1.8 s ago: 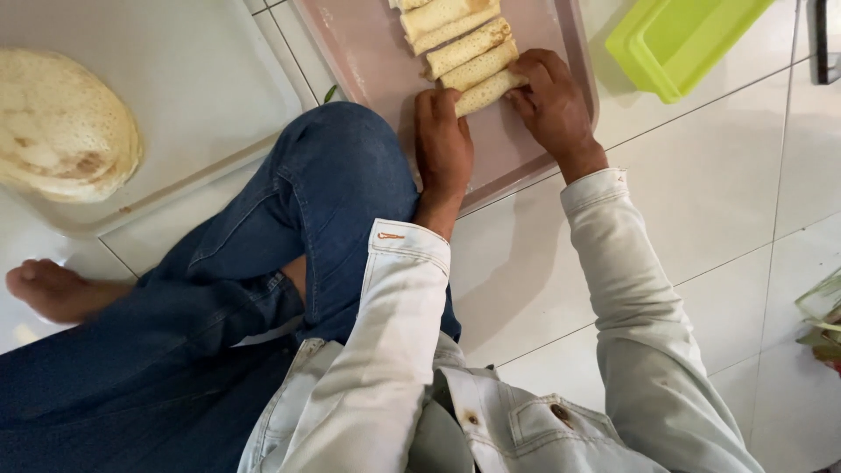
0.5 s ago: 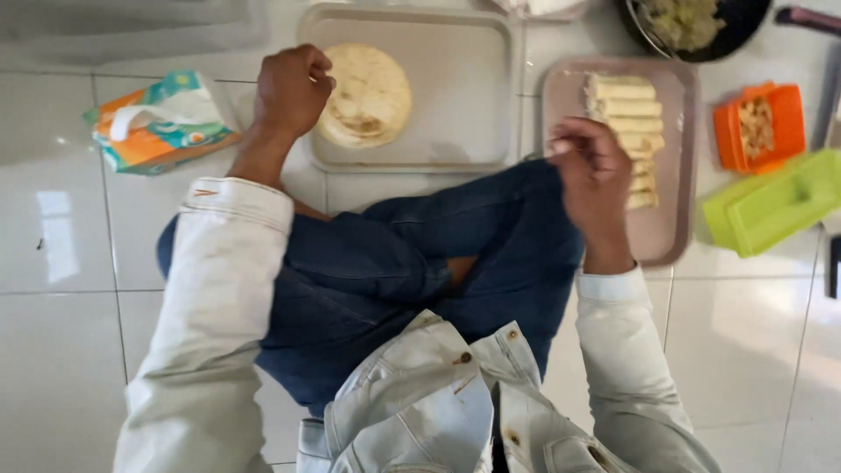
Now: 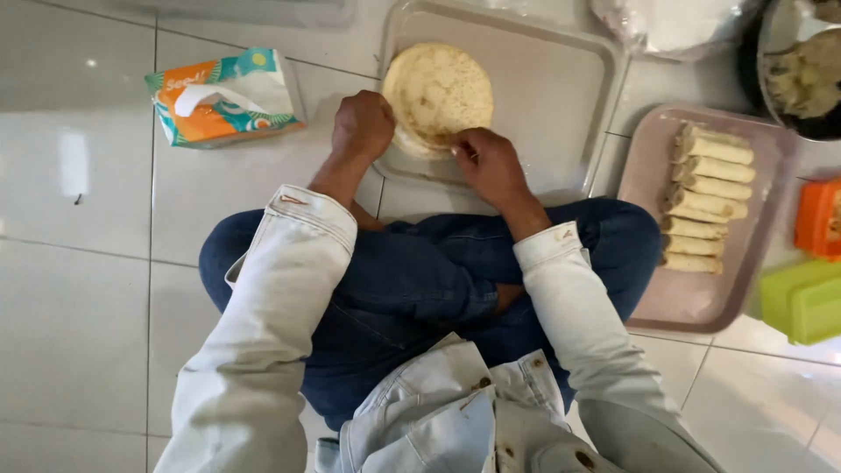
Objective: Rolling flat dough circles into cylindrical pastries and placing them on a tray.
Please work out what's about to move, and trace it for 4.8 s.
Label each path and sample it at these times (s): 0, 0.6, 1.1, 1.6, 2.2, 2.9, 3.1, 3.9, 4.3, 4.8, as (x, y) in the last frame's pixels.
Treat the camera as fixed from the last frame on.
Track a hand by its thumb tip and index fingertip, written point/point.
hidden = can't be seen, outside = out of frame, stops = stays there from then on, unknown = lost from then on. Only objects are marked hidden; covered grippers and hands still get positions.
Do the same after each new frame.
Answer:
flat dough circle: (438, 95) (439, 92) (439, 91) (440, 87) (439, 83) (446, 82) (446, 82) (454, 82) (455, 84) (466, 71)
left hand: (384, 115)/(391, 120) (395, 115)/(390, 119) (405, 118)/(391, 103) (405, 113)/(396, 96) (387, 110)/(401, 88) (407, 116)/(423, 115) (411, 113)/(425, 111) (441, 113)/(436, 109) (440, 104)/(447, 84) (436, 81)/(429, 75)
right hand: (457, 147)/(454, 139) (459, 138)/(455, 132) (451, 145)/(446, 136) (426, 152)/(431, 132) (428, 128)/(427, 124) (425, 150)/(437, 136) (438, 137)/(445, 134) (447, 140)/(459, 109) (469, 102)/(464, 92) (463, 97)/(468, 63)

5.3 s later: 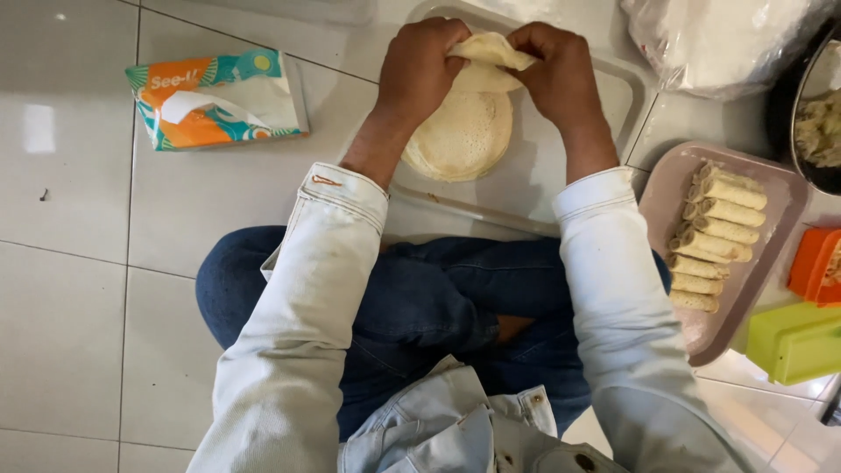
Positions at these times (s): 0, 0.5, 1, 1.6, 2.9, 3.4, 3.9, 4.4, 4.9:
flat dough circle: (489, 59) (526, 70) (590, 192) (573, 159) (571, 162) (579, 164) (638, 203) (619, 212) (633, 140)
left hand: (467, 62)/(466, 50) (486, 72)/(491, 64) (572, 197)/(546, 190) (547, 137)/(539, 130) (579, 130)/(575, 127) (591, 135)/(588, 131) (613, 198)/(621, 191) (590, 196)/(594, 193) (673, 101)/(669, 99)
right hand: (502, 68)/(503, 55) (559, 75)/(536, 55) (616, 201)/(622, 208) (616, 141)/(608, 138) (600, 150)/(600, 128) (622, 149)/(615, 145) (681, 200)/(682, 185) (662, 213)/(656, 205) (661, 161)/(647, 159)

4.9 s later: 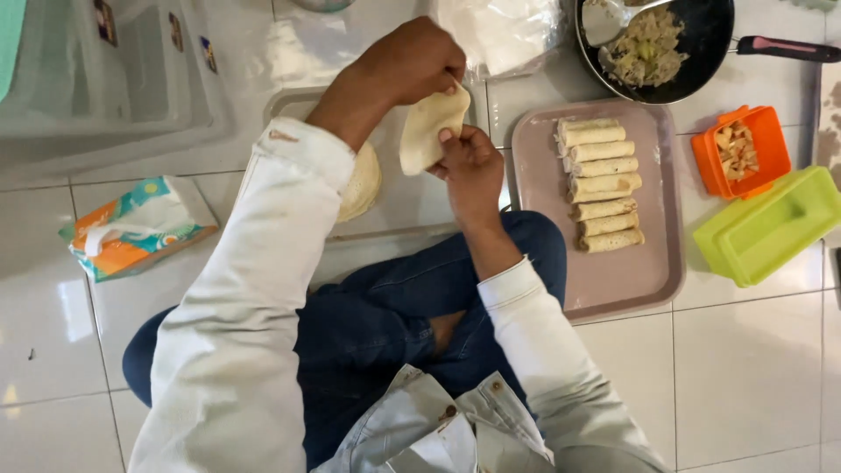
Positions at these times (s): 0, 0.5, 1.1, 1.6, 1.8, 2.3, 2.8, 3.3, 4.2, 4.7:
flat dough circle: (432, 127) (418, 128) (436, 150) stops
small metal spoon: hidden hidden hidden hidden hidden hidden (604, 66) (647, 72) (641, 80) (628, 73)
left hand: (446, 89)/(446, 88) (437, 101)/(439, 101) (408, 145)/(404, 140) (398, 126)/(389, 124) (396, 125)/(391, 122) (406, 197)/(401, 185) (412, 204)/(408, 193) (417, 206)/(415, 194) (423, 211)/(420, 198) (425, 213)/(424, 200)
right hand: (445, 133)/(443, 136) (424, 131)/(422, 136) (424, 201)/(424, 198) (476, 126)/(479, 110) (481, 136)/(480, 124) (593, 68)/(585, 60) (620, 78)/(617, 76) (670, 78)/(664, 75) (660, 80)/(655, 68) (641, 82)/(638, 67)

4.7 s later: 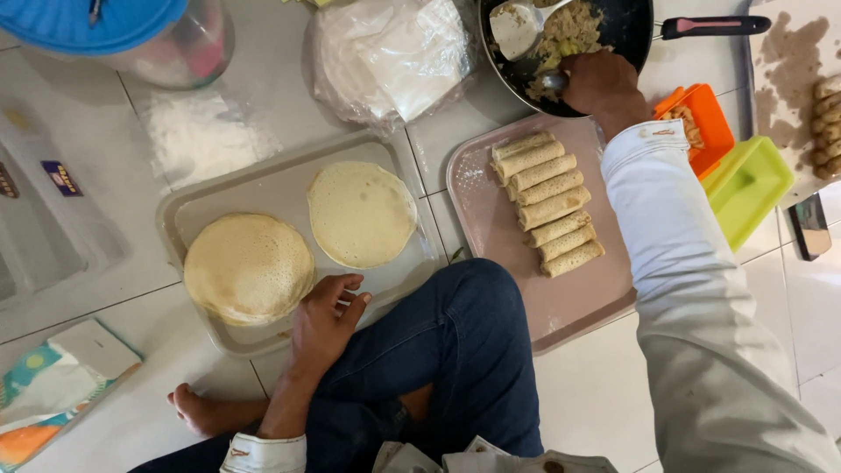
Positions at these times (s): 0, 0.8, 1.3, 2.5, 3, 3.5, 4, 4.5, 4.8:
small metal spoon: (552, 81) (536, 81) (597, 43) (614, 72) (526, 109) (344, 245) (353, 239) (366, 218) (543, 84)
portion of filling: hidden hidden hidden (614, 65) (523, 106) (340, 246) (347, 246) (359, 244) (365, 234)
left hand: (366, 299)/(361, 282) (368, 299)/(363, 284) (524, 147)/(507, 129) (559, 89)/(556, 82) (426, 139)/(428, 119) (302, 300)/(300, 285) (342, 280)/(343, 265) (355, 262)/(341, 239) (349, 251)/(355, 239)
right hand: (567, 91)/(561, 73) (537, 84)/(546, 72) (589, 37)/(593, 47) (608, 66)/(610, 82) (522, 118)/(524, 124) (347, 255)/(347, 232) (365, 246)/(357, 231) (386, 226)/(376, 212) (547, 120)/(551, 93)

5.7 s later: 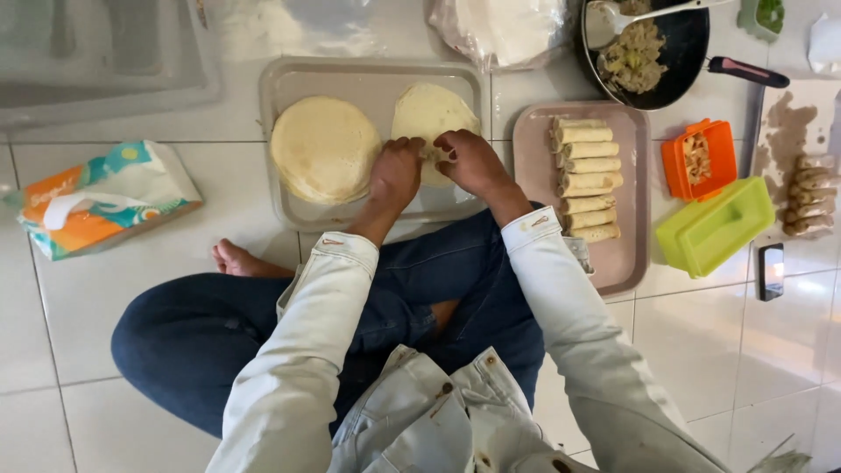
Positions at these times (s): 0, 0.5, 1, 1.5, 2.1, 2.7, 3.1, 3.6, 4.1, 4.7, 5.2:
left hand: (422, 158)/(422, 150) (420, 157)/(422, 150) (426, 158)/(427, 154) (425, 159)/(426, 153) (422, 158)/(423, 155) (414, 160)/(420, 154) (424, 156)/(425, 156) (424, 157)/(426, 152) (420, 156)/(419, 153) (425, 160)/(426, 157) (426, 153)/(435, 138)
right hand: (443, 163)/(437, 143) (445, 158)/(444, 148) (441, 159)/(440, 149) (442, 160)/(444, 155) (437, 159)/(439, 154) (445, 157)/(444, 152) (445, 157)/(447, 154) (435, 156)/(435, 152) (438, 157)/(435, 154) (448, 160)/(445, 156) (465, 158)/(453, 149)

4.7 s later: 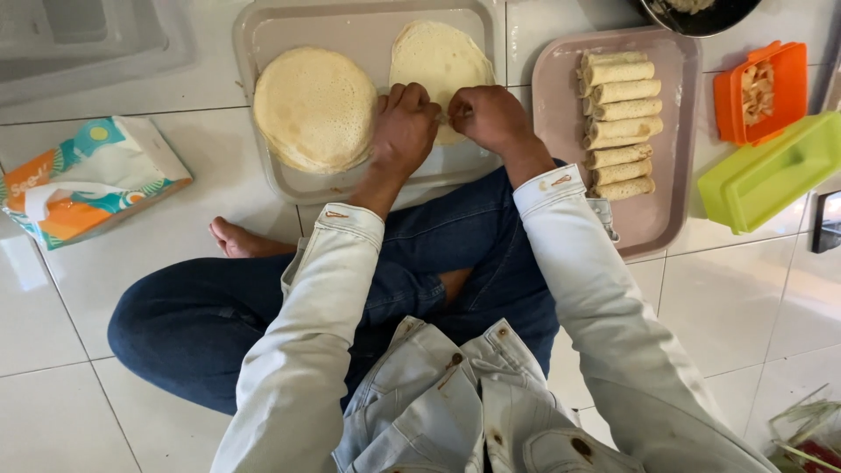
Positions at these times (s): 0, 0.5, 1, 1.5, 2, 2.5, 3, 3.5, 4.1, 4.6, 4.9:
portion of filling: (443, 117) (446, 115) (435, 113) (434, 101) (439, 104) (438, 113) (443, 113) (458, 113) (466, 115) stops
left hand: (429, 122)/(430, 118) (429, 114)/(438, 95) (399, 110)/(419, 100) (437, 111)/(438, 93) (430, 101)/(434, 100) (413, 109)/(425, 110) (411, 116)/(415, 118) (452, 124)/(455, 107) (454, 116)/(453, 116) (450, 118)/(450, 117) (455, 125)/(464, 106)
right hand: (454, 120)/(451, 116) (473, 118)/(460, 107) (463, 116)/(454, 105) (447, 111)/(440, 93) (443, 105)/(446, 95) (447, 109)/(446, 99) (459, 108)/(456, 96) (465, 114)/(461, 107) (470, 115)/(467, 110) stops

